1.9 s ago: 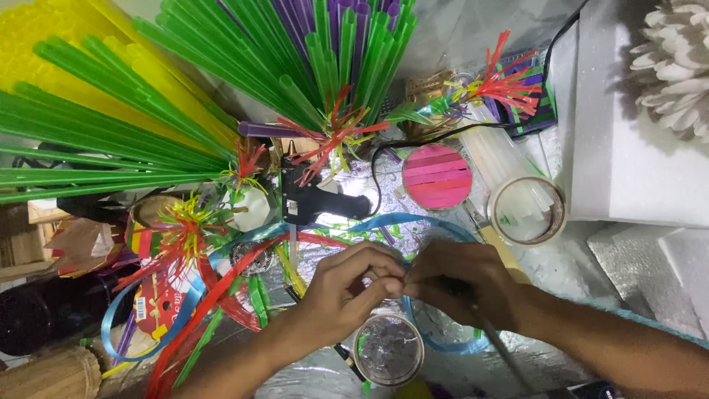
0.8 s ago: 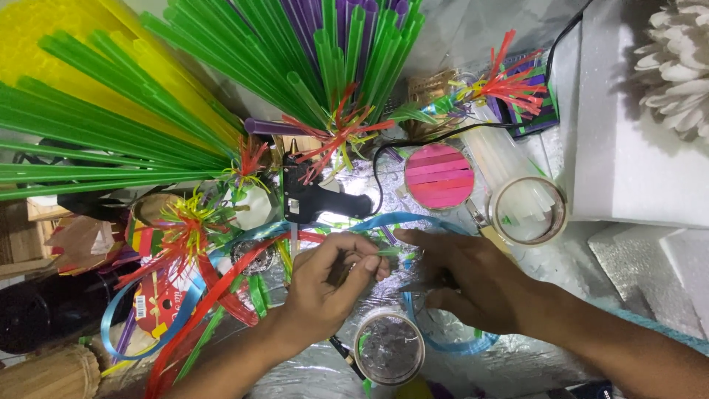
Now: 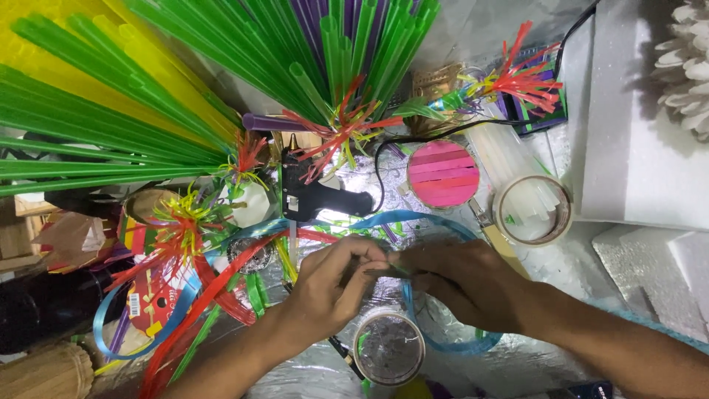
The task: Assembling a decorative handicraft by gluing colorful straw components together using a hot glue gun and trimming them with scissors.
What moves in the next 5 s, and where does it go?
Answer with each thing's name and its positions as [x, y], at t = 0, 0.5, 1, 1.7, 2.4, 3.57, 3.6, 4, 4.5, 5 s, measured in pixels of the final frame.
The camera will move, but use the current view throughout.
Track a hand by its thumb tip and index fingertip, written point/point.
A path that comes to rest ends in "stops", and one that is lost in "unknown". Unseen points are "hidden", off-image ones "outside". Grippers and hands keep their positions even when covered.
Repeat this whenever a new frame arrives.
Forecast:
black-handled scissors: [408, 275] [402, 279] [398, 268] [403, 271] hidden [405, 277] [406, 277] [403, 267] [413, 253] [417, 271]
left hand: [377, 264]/[383, 262] [386, 280]/[388, 272] [383, 271]/[387, 263] [386, 268]/[391, 253] [378, 262]/[373, 272] [384, 269]/[398, 260] [384, 269]/[398, 260] [386, 275]/[369, 287] [379, 264]/[372, 272] [385, 264]/[397, 253]
right hand: [416, 277]/[394, 259] [426, 277]/[397, 265] [421, 279]/[397, 260] [423, 275]/[397, 253] [419, 272]/[389, 247] [419, 281]/[401, 263] [419, 281]/[402, 263] [423, 272]/[396, 266] [424, 261]/[392, 245] [415, 277]/[397, 254]

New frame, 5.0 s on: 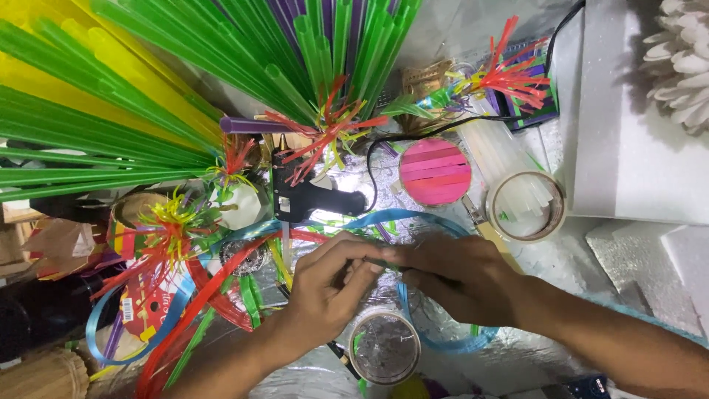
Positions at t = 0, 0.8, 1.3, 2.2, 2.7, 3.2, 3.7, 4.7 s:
black-handled scissors: [410, 270] [417, 290] [420, 278] [419, 272] [413, 265] [425, 268] [414, 266] [417, 276]
left hand: [377, 264]/[389, 253] [367, 274]/[365, 273] [372, 268]/[383, 254] [373, 275]/[370, 277] [374, 272]/[359, 285] [373, 276]/[362, 281] [374, 274]/[356, 286] [379, 275]/[367, 282]
right hand: [409, 276]/[390, 254] [418, 298]/[399, 273] [408, 273]/[388, 257] [407, 280]/[389, 238] [405, 274]/[380, 267] [412, 272]/[392, 244] [403, 276]/[378, 268] [415, 271]/[387, 266]

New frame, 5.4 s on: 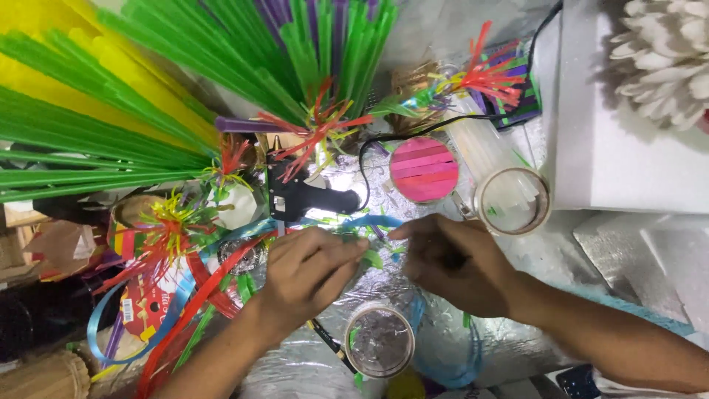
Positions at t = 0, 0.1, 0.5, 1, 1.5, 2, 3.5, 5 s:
black-handled scissors: [438, 253] [439, 257] [444, 245] [432, 277] [418, 280] [448, 288] stops
small green straw piece: [373, 258] [380, 260] [394, 256] hidden hidden hidden hidden hidden
straw flower sprig with two red fringed blooms: [379, 109] [379, 109] [379, 109] [379, 109] [366, 142] [412, 254] [409, 233] [410, 219]
left hand: [359, 249]/[368, 246] [368, 252]/[378, 249] [386, 255]/[383, 245] [368, 190]/[354, 144] [359, 181]/[339, 147] [380, 241]/[374, 231] [388, 240]/[389, 223] [401, 254]/[407, 224]
right hand: [402, 270]/[395, 240] [401, 271]/[398, 249] [406, 259]/[402, 261] [390, 276]/[385, 280] [371, 281]/[364, 248] [410, 243]/[414, 224] [424, 254]/[426, 220] [472, 231]/[474, 219]

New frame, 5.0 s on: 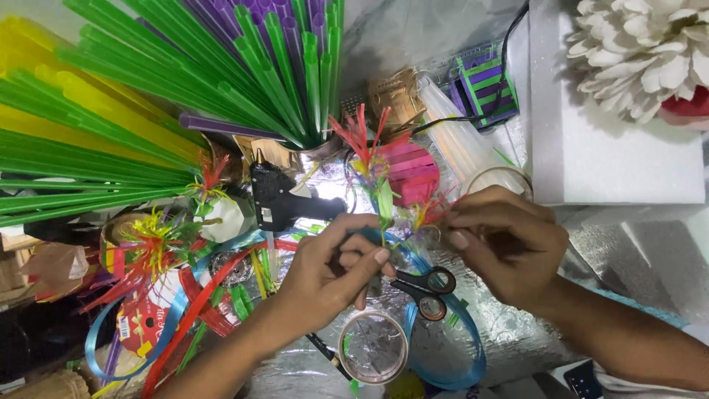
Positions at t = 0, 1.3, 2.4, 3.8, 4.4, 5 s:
straw flower sprig with two red fringed blooms: [388, 224] [404, 240] [409, 271] [394, 271] stops
left hand: [382, 259]/[387, 229] [375, 321]/[377, 314] [393, 283]/[390, 266] [386, 268]/[387, 265] [394, 270]/[390, 274] [395, 266]/[393, 274]
right hand: [449, 233]/[450, 221] [412, 247]/[407, 236] [416, 267]/[419, 251] [407, 271]/[414, 263] [404, 265]/[410, 262] [405, 263]/[409, 261]

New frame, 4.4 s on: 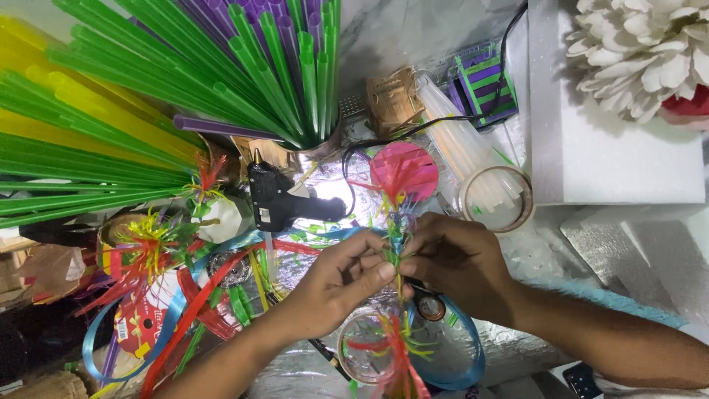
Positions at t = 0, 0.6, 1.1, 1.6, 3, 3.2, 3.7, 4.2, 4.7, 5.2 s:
straw flower sprig with two red fringed blooms: [397, 272] [398, 269] [396, 267] [396, 266] [403, 260] [401, 258] [381, 259] [371, 256] [310, 257] [310, 264]
left hand: [393, 271]/[389, 274] [394, 267]/[392, 274] [392, 269]/[382, 270] [385, 269]/[383, 268] [386, 265]/[390, 240] [390, 268]/[396, 246] [376, 256]/[373, 258] [372, 260]/[366, 256] [328, 271]/[347, 268] [320, 278]/[352, 261]
right hand: [403, 266]/[409, 263] [404, 264]/[408, 262] [403, 268]/[406, 258] [410, 274]/[417, 260] [414, 260]/[422, 252] [410, 265]/[419, 260] [401, 273]/[410, 254] [406, 260]/[412, 254] [395, 248]/[396, 250] [380, 265]/[377, 258]

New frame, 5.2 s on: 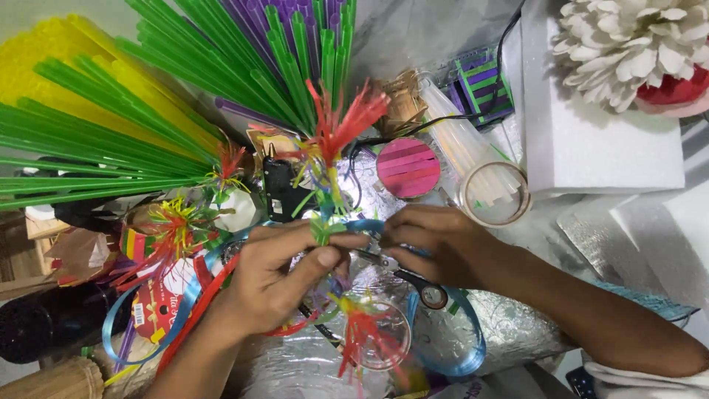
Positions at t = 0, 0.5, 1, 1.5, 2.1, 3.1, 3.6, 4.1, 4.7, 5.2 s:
straw flower sprig with two red fringed blooms: [325, 239] [276, 237] [227, 262] [174, 284] [281, 248] [345, 246] stops
black hot glue gun: [285, 196] [285, 196] [285, 196] [293, 206] [424, 276] [429, 256] [427, 255] [428, 258] [430, 243] [430, 244]
left hand: [335, 251]/[363, 238] [292, 254]/[289, 244] [253, 286]/[273, 268] [219, 312]/[248, 295] [286, 266]/[290, 258] [340, 267]/[355, 275] [343, 267]/[357, 275] stops
right hand: [386, 253]/[384, 245] [377, 252]/[372, 241] [336, 233]/[321, 196] [328, 219]/[313, 196] [404, 256]/[393, 262] [399, 238]/[398, 243] [403, 277]/[402, 245] [399, 253]/[397, 242] [422, 281]/[412, 237] [415, 278]/[408, 238]

